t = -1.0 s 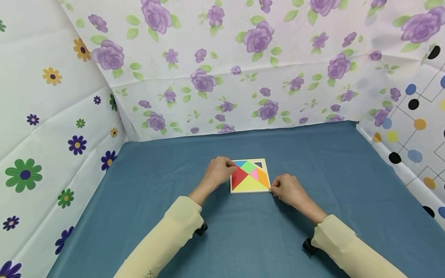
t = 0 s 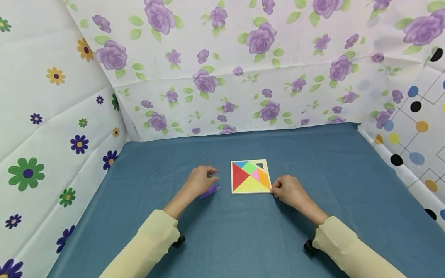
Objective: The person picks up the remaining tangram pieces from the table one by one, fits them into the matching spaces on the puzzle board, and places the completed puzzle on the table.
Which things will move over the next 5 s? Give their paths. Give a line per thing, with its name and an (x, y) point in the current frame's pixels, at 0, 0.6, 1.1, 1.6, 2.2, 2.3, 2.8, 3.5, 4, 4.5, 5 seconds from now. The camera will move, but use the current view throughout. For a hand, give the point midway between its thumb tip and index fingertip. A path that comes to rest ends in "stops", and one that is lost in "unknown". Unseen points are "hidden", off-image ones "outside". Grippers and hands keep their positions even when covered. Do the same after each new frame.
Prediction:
left hand: (216, 174) (208, 181) stops

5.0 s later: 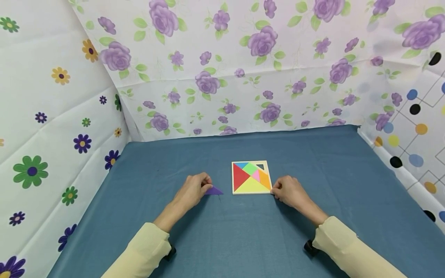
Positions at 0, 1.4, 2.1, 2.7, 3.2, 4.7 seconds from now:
purple triangular tangram piece: (213, 191) (237, 168) (243, 165) (249, 162) (256, 162) (261, 165)
left hand: (210, 184) (233, 163) (240, 161) (246, 158) (251, 157) (258, 159)

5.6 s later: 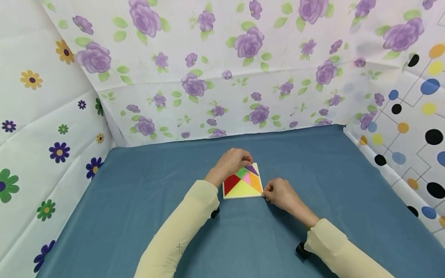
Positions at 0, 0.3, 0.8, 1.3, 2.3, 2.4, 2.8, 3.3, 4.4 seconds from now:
left hand: (249, 163) (248, 163) (249, 163) (249, 161) (250, 163) (250, 164) (249, 167) (250, 168) (238, 171)

